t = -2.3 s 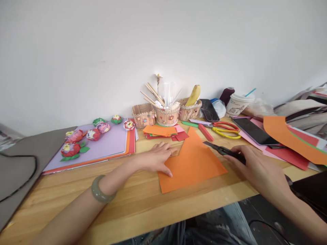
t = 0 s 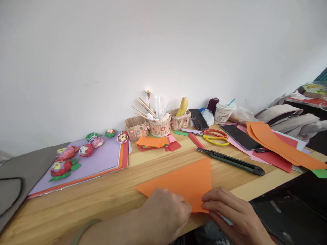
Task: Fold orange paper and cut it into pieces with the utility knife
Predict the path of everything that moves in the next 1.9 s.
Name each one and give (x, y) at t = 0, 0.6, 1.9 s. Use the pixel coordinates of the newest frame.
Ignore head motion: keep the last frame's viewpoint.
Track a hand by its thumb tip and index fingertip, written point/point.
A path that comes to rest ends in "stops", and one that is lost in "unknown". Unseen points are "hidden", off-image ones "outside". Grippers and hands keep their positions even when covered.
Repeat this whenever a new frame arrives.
orange paper square with diagonal crease: (184, 184) (175, 190) (172, 180)
left hand: (185, 218)/(184, 220) (151, 169)/(149, 169) (152, 195)/(152, 203)
right hand: (208, 210)/(202, 208) (202, 238)/(183, 212) (205, 183)/(206, 193)

